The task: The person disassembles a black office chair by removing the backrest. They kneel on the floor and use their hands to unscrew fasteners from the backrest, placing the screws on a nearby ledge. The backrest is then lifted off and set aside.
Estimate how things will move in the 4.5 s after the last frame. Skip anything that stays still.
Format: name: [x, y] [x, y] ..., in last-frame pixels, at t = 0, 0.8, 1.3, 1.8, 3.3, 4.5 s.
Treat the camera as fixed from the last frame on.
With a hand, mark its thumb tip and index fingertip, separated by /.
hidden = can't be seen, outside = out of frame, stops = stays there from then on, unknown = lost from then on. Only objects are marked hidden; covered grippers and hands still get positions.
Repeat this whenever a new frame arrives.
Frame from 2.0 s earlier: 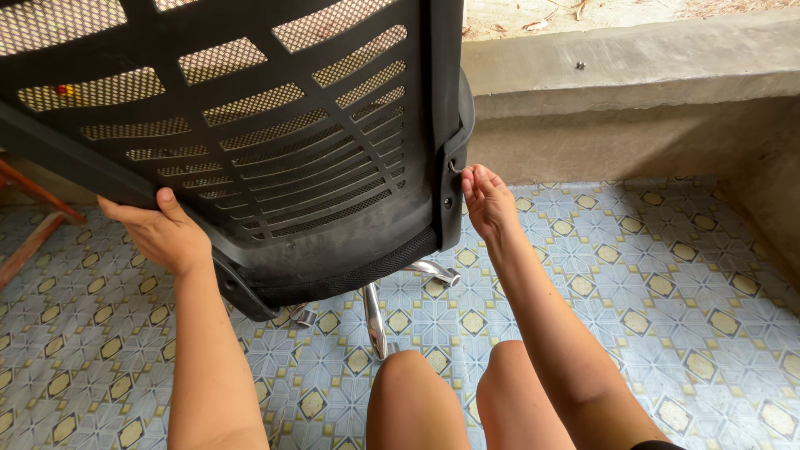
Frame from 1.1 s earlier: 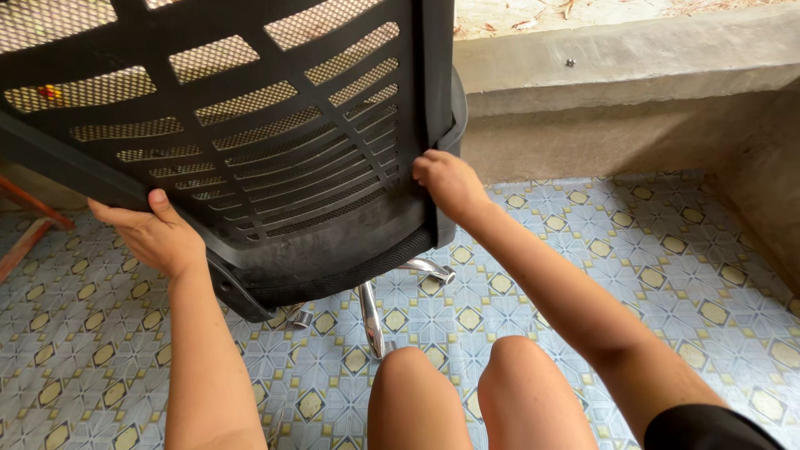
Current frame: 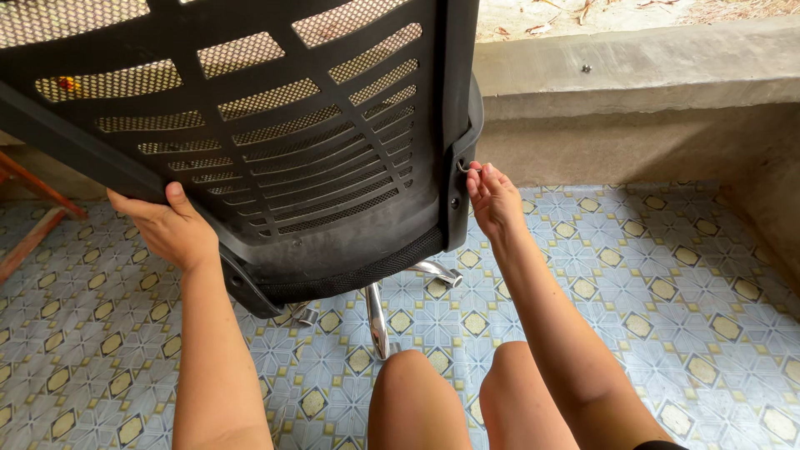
right hand: [489, 166]/[487, 169] [485, 164]/[478, 166] [485, 152]/[483, 156] [435, 182]/[433, 181] [486, 144]/[486, 148] [440, 193]/[442, 188]

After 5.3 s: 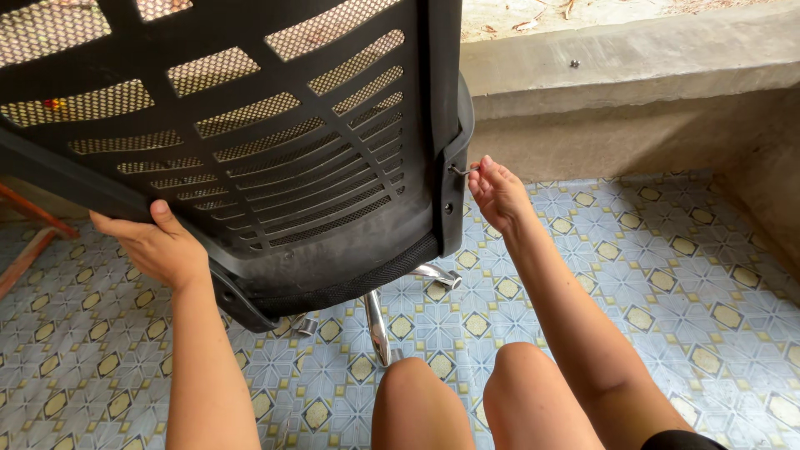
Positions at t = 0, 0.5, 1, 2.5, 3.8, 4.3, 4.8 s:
right hand: [487, 158]/[483, 165] [485, 161]/[481, 168] [479, 160]/[478, 166] [445, 160]/[450, 158] [479, 158]/[473, 164] [432, 167]/[433, 166] [459, 167]/[467, 172]

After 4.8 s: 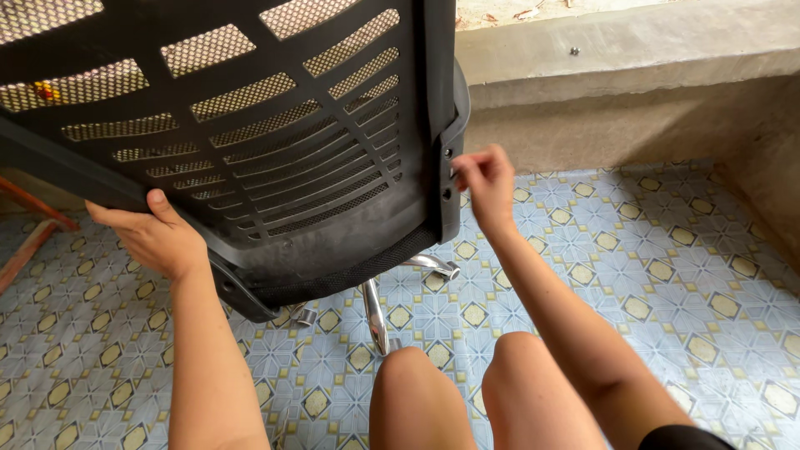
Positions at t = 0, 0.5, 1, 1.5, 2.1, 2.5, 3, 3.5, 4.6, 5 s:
right hand: [459, 158]/[467, 164] [484, 144]/[480, 151] [480, 155]/[472, 162] [477, 146]/[478, 150] [434, 162]/[433, 158] [428, 178]/[428, 179] [435, 184]/[435, 182] [484, 154]/[486, 154] [478, 165]/[474, 167] [479, 151]/[474, 154]

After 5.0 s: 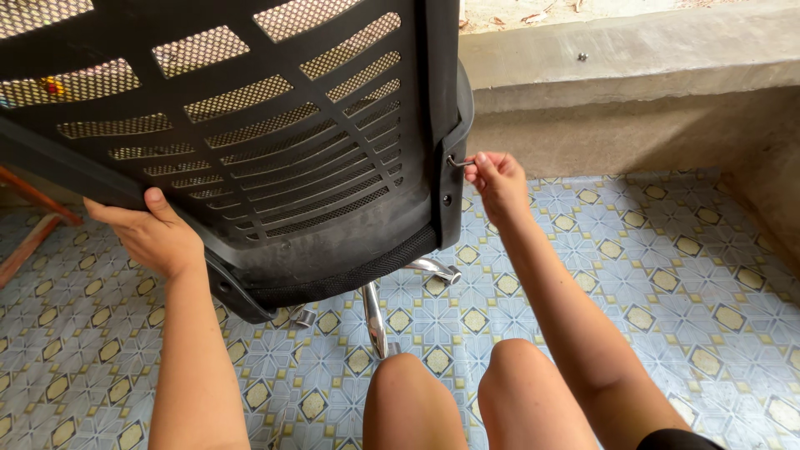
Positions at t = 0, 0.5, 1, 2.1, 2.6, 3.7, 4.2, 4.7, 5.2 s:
right hand: [481, 154]/[476, 158] [429, 182]/[427, 184] [433, 194]/[437, 191] [486, 154]/[486, 155] [485, 150]/[489, 152] [429, 193]/[428, 192] [492, 153]/[488, 154] [488, 152]/[484, 155] [480, 164]/[474, 163]

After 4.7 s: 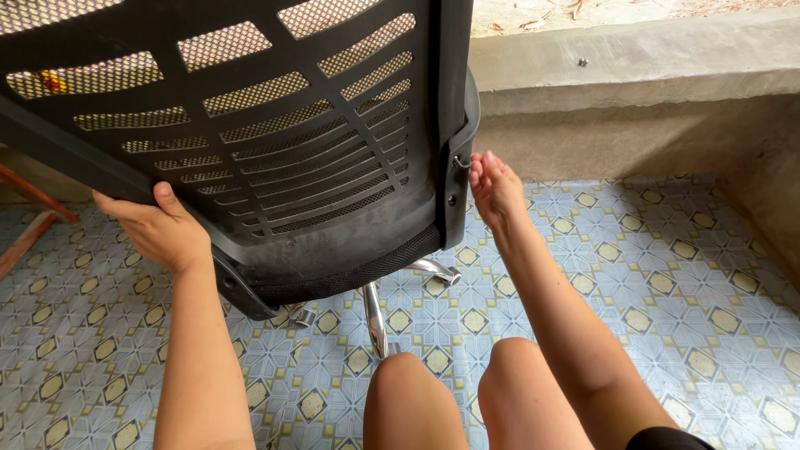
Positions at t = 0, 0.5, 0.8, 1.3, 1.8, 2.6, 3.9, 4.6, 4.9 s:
right hand: [490, 154]/[486, 156] [482, 165]/[476, 165] [484, 146]/[479, 149] [437, 172]/[432, 170] [445, 181]/[435, 183] [491, 151]/[492, 150] [489, 157]/[484, 157] [483, 168]/[479, 164] [484, 163]/[482, 161]

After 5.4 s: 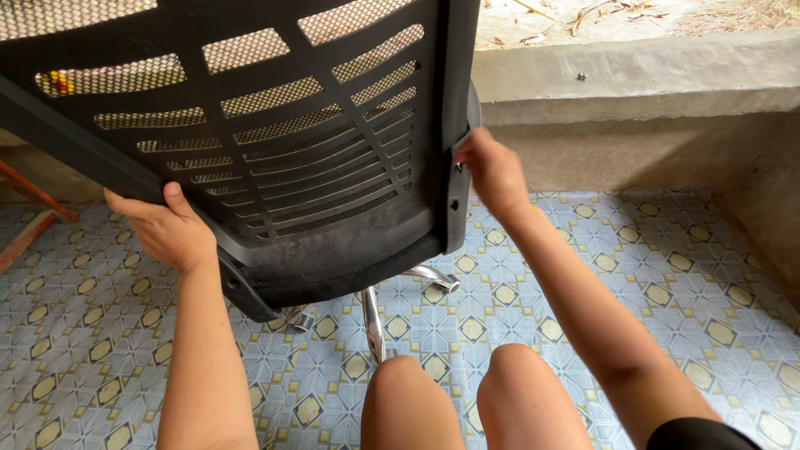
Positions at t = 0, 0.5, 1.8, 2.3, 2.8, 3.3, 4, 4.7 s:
small metal hex key: [461, 164] hidden hidden [475, 198] hidden hidden hidden hidden
left hand: [173, 188]/[108, 189] [172, 184]/[107, 188] [172, 186]/[111, 189] [179, 192]/[123, 189] [173, 191]/[117, 187] [149, 178]/[76, 170] [461, 175]/[482, 143] [459, 151]/[473, 120]
right hand: [472, 157]/[464, 153] [441, 195]/[437, 193] [441, 200]/[445, 195] [458, 194]/[468, 190] [466, 129]/[472, 108] [462, 134]/[461, 123] [480, 127]/[466, 125] [493, 127]/[494, 144]

